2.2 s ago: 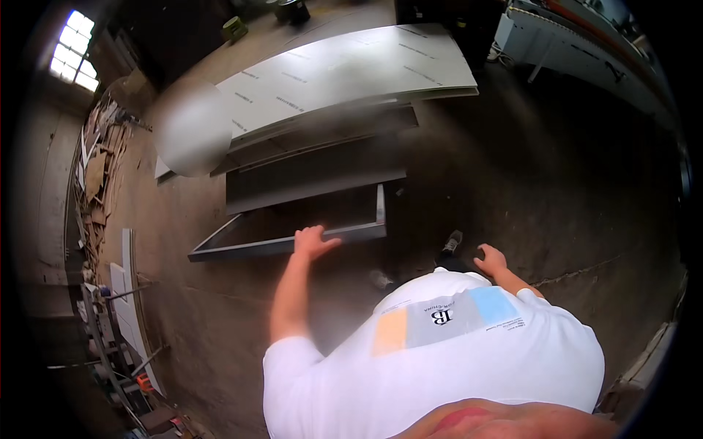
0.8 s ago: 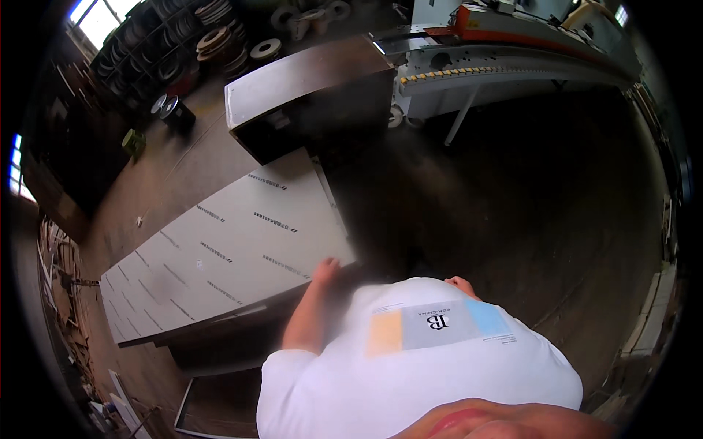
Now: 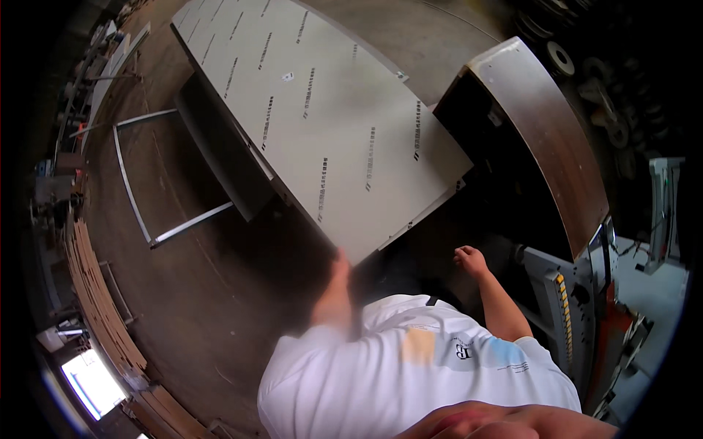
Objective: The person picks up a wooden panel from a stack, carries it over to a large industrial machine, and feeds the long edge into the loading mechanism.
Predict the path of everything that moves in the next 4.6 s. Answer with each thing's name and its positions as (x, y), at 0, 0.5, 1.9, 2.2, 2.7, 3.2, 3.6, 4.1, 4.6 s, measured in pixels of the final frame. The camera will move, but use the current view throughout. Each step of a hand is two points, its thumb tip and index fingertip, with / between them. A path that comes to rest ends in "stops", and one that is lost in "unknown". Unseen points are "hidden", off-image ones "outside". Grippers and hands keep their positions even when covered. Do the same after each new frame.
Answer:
large grey printed rectangular panel: (313, 104) (320, 117) (352, 78) (396, 79) (431, 117) (469, 139) (458, 143) (455, 146) (457, 140)
left hand: (342, 244)/(346, 254) (336, 247)/(340, 252) (410, 243)/(416, 235) (503, 240)/(502, 246) (382, 137)/(385, 138) (350, 110)/(357, 116) (334, 110)/(343, 118) (339, 96)/(346, 104) (345, 82)/(354, 92)
right hand: (456, 249)/(454, 253) (436, 196)/(437, 204) (524, 168)/(512, 166) (539, 206)/(528, 203) (589, 277)/(582, 275) (584, 307)/(574, 319) (561, 319)/(549, 329) (545, 337)/(530, 346) (543, 338)/(526, 344)

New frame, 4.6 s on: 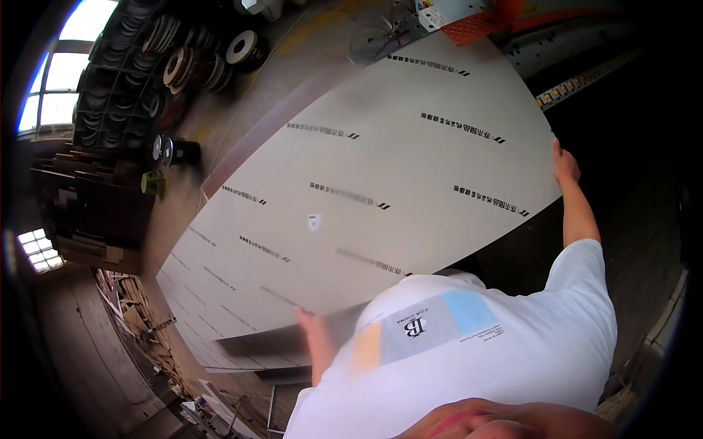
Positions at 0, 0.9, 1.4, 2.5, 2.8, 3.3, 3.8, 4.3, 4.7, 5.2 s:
large grey printed rectangular panel: (349, 195) (357, 187) (336, 207) (243, 278) (230, 288) (229, 281) (225, 287) (212, 295) (219, 283) (227, 282)
left hand: (295, 305)/(304, 296) (316, 303)/(308, 296) (301, 301)/(310, 292) (249, 324)/(255, 325) (239, 328)/(244, 329) (236, 328)/(241, 330) (233, 329)/(237, 330) (209, 334)/(212, 336) (203, 341)/(204, 340) (223, 328)/(224, 328)
right hand: (555, 141)/(558, 154) (557, 144)/(560, 156) (552, 191)/(544, 194) (314, 292)/(321, 292) (285, 301)/(291, 301) (287, 297)/(294, 296) (268, 306)/(278, 303) (245, 316)/(254, 315) (238, 316)/(243, 315) (241, 317)/(246, 316)

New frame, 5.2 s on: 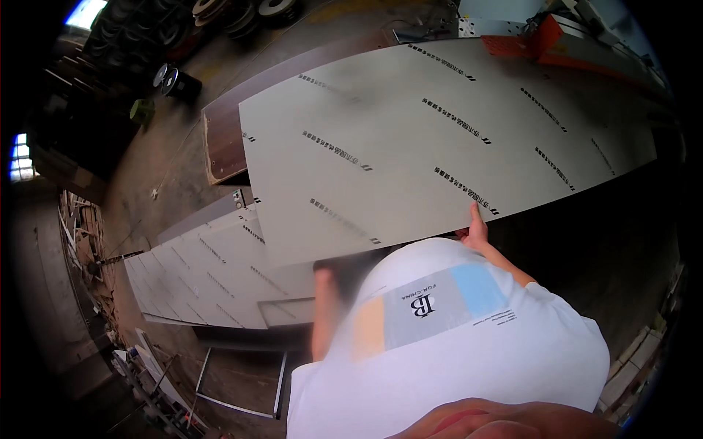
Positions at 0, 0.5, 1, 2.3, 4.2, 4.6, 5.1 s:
large grey printed rectangular panel: (472, 137) (448, 138) (403, 154) (390, 172) hidden hidden hidden
grey printed panel with notched corner: (209, 274) (209, 274) (209, 274) (209, 274) (181, 284) (172, 284) (153, 284)
left hand: (329, 249)/(331, 250) (315, 282)/(318, 280) (272, 287)/(275, 287) (264, 256)/(266, 257) (222, 296)/(225, 297) (216, 293)/(224, 294) (189, 296)/(197, 292)
right hand: (475, 201)/(465, 207) (418, 215)/(408, 221) (325, 237)/(324, 242) (326, 234)/(326, 233) (215, 251)/(225, 250) (213, 253)/(219, 253) (188, 257)/(196, 253)

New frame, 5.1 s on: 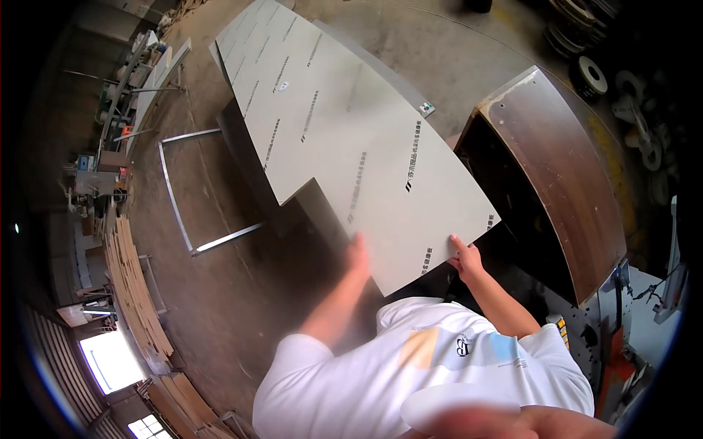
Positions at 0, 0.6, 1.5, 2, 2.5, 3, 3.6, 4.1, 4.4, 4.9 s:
grey printed panel with notched corner: (319, 121) (489, 134) (577, 181) (569, 183) (586, 178) (594, 167) (591, 150) (565, 126) (569, 128) (599, 141)
left hand: (360, 231)/(371, 234) (442, 210)/(451, 209) (357, 166)/(361, 168) (350, 133)/(360, 138) (358, 115)/(366, 124) (359, 94)/(368, 104) (357, 89)/(368, 100) (348, 95)/(358, 109) (352, 94)/(358, 105) (395, 117)/(395, 104)
right hand: (453, 237)/(454, 237) (512, 247)/(503, 243) (617, 316)/(608, 314) (614, 318)/(604, 330) (600, 324)/(592, 335) (596, 330)/(597, 337) (582, 334)/(582, 357) (574, 319)/(556, 327) (570, 322)/(553, 328) (569, 322)/(553, 327)

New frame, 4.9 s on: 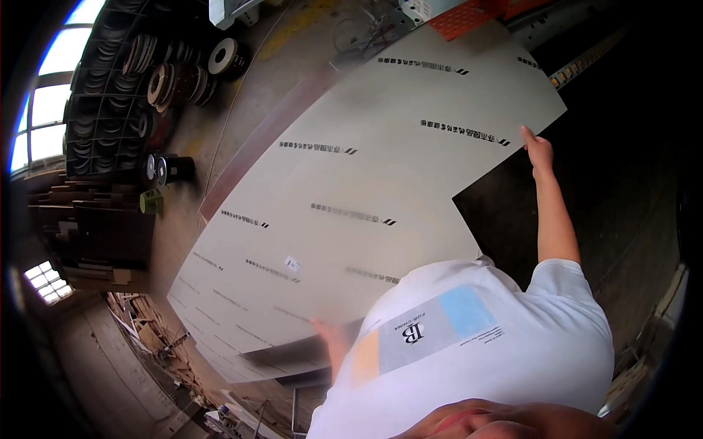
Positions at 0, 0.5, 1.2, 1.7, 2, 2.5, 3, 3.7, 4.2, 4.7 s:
grey printed panel with notched corner: (335, 209) (314, 250) (266, 314) (237, 329) (233, 327) (213, 335) (211, 340) (195, 348) (195, 342) (192, 351)
left hand: (334, 313)/(322, 306) (324, 311)/(325, 302) (334, 314)/(344, 309) (274, 335)/(279, 336) (261, 336)/(267, 339) (258, 338)/(265, 340) (261, 339)/(268, 345) (232, 347)/(237, 351) (235, 344)/(241, 349) (237, 353)/(240, 350)
right hand: (523, 127)/(526, 147) (526, 139)/(525, 151) (425, 257)/(422, 254) (334, 302)/(337, 300) (309, 312)/(315, 309) (308, 316)/(311, 312) (301, 315)/(306, 309) (259, 330)/(262, 329) (257, 334)/(262, 331) (249, 335)/(253, 329)

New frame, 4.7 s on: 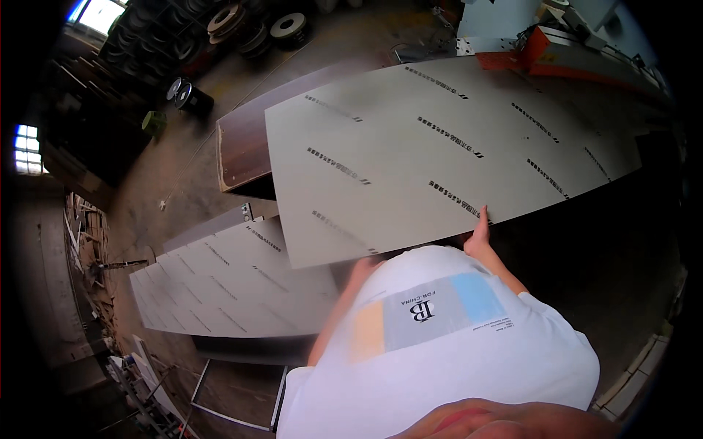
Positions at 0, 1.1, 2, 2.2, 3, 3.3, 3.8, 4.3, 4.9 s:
grey printed panel with notched corner: (467, 145) (341, 174) (350, 196) (344, 196) (303, 205) (303, 205) hidden hidden hidden
long grey printed rectangular panel: (220, 285) (220, 285) (220, 285) (220, 285) (220, 285) (220, 285) (159, 298) (170, 292) (145, 302)
left hand: (381, 262)/(379, 261) (279, 265)/(280, 264) (277, 265)/(278, 263) (266, 277)/(266, 275) (249, 303)/(253, 303) (243, 302)/(248, 303) (241, 317)/(249, 323) (239, 321)/(250, 321) (215, 333)/(223, 330)
right hand: (482, 205)/(468, 207) (351, 237)/(351, 237) (352, 237)/(357, 237) (347, 255)/(353, 251) (298, 269)/(304, 267) (269, 260)/(276, 259) (230, 261)/(238, 261) (225, 260)/(234, 259) (195, 270)/(202, 269)

